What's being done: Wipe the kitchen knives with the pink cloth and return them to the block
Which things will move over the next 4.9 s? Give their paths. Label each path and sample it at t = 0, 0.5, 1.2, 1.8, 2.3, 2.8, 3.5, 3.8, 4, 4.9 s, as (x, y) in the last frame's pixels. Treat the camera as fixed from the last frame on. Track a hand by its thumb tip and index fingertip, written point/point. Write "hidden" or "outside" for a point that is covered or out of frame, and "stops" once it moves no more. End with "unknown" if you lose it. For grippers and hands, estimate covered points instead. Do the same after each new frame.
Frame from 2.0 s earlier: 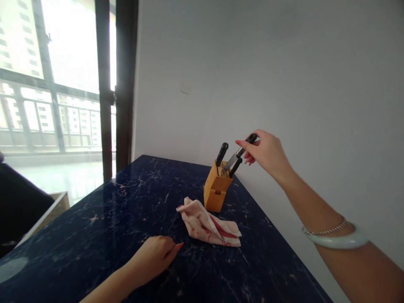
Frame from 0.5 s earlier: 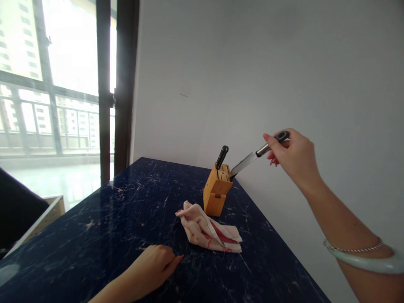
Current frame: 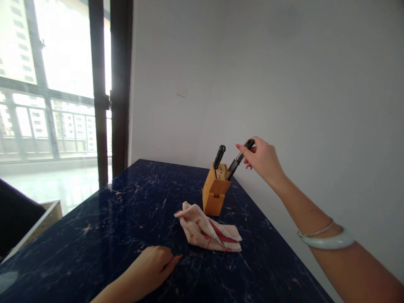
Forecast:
knife with steel and black handle: (240, 157) (235, 160) (229, 170) stops
small black-handled knife: (232, 171) (232, 171) (232, 171) (234, 168) (253, 170) (173, 233) (170, 222) (176, 224) (180, 229) (181, 234)
left hand: (180, 254)/(168, 272) (180, 256)/(168, 273) (181, 256)/(169, 273) (181, 258)/(169, 276) (182, 258)/(170, 277) (173, 231)/(181, 239) (171, 228)/(178, 229) (176, 232)/(181, 236) (177, 234)/(181, 241) (177, 237)/(179, 249)
right hand: (237, 145)/(244, 150) (231, 151)/(238, 155) (236, 160)/(242, 150) (239, 155)/(237, 161) (277, 161)/(269, 158) (177, 255)/(166, 247) (200, 212)/(199, 213) (201, 215)/(202, 219) (195, 221)/(195, 224) (186, 234)/(182, 233)

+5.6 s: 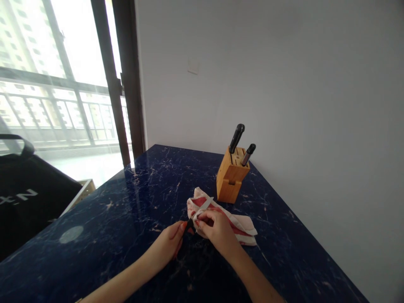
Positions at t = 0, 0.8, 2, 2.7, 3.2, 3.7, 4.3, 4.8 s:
right hand: (198, 221)/(193, 221) (198, 217)/(194, 217) (206, 211)/(203, 211) (208, 207)/(216, 199) (206, 208)/(209, 207) (203, 213)/(202, 212) (197, 223)/(192, 215) (201, 223)/(194, 218)

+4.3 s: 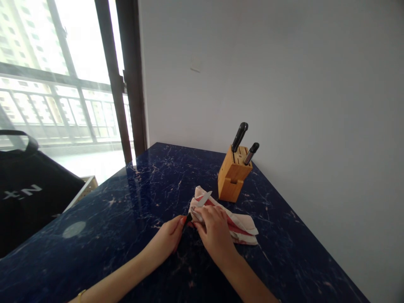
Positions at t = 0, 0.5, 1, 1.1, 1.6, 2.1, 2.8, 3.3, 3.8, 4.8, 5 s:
small black-handled knife: (191, 216) (192, 217) (192, 216) (194, 217) (195, 220) stops
pink cloth: (222, 215) (222, 215) (216, 216) stops
left hand: (187, 219)/(190, 229) (187, 219)/(191, 228) (188, 219)/(191, 229) (188, 220)/(192, 231) (191, 223)/(194, 234) (192, 225)/(196, 236) (191, 224)/(195, 235) (189, 222)/(193, 234) (191, 223)/(194, 234) (192, 226)/(195, 237) (191, 224)/(195, 233)
right hand: (199, 221)/(194, 213) (202, 221)/(196, 216) (207, 212)/(202, 210) (211, 209)/(206, 206) (216, 207)/(212, 204) (222, 204)/(220, 201) (223, 200)/(225, 198) (225, 201)/(225, 199) (223, 202)/(222, 201) (225, 203)/(225, 201) (226, 200)/(228, 199)

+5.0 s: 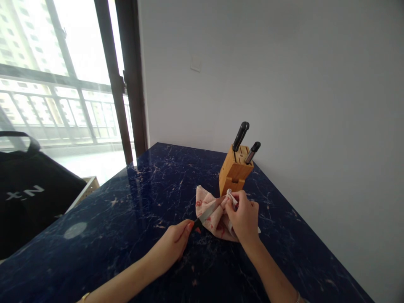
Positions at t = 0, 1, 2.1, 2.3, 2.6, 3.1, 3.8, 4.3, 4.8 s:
right hand: (229, 200)/(230, 198) (215, 208)/(212, 208) (226, 200)/(226, 199) (218, 207)/(216, 205) (211, 213)/(207, 211) (204, 221)/(200, 220) (205, 222)/(202, 219) (206, 223)/(203, 221) (218, 208)/(216, 206)

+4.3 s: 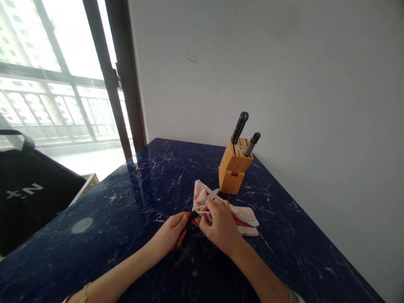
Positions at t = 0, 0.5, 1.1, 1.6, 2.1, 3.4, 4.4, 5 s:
small black-handled knife: (196, 213) (196, 214) (196, 214) (194, 208) (190, 203) (190, 202) (184, 196) (193, 214)
pink cloth: (225, 210) (217, 210) (216, 211) (217, 212) (221, 213) (219, 211) (210, 213) (211, 211)
left hand: (190, 213)/(194, 223) (191, 213)/(195, 228) (192, 214)/(195, 230) (188, 210)/(194, 219) (191, 211)/(196, 214) (189, 215)/(194, 213) (187, 208)/(189, 206) (195, 222)/(191, 221)
right hand: (205, 216)/(202, 214) (217, 201)/(214, 200) (219, 200)/(217, 200) (228, 194)/(227, 191) (202, 206)/(196, 199) (198, 211)/(190, 205) (212, 199)/(209, 194) (215, 196)/(215, 189)

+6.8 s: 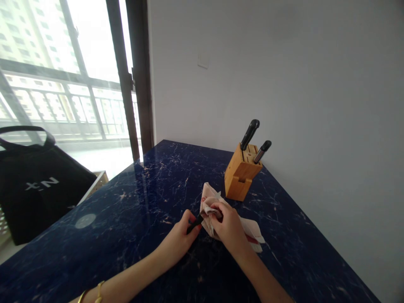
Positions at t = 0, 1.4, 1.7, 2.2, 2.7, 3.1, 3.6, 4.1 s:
right hand: (211, 214)/(208, 210) (208, 215)/(201, 203) (206, 222)/(197, 210) (212, 215)/(204, 207) (210, 218)/(201, 212) (207, 218)/(200, 211) (215, 209)/(210, 205) (220, 206)/(216, 202)

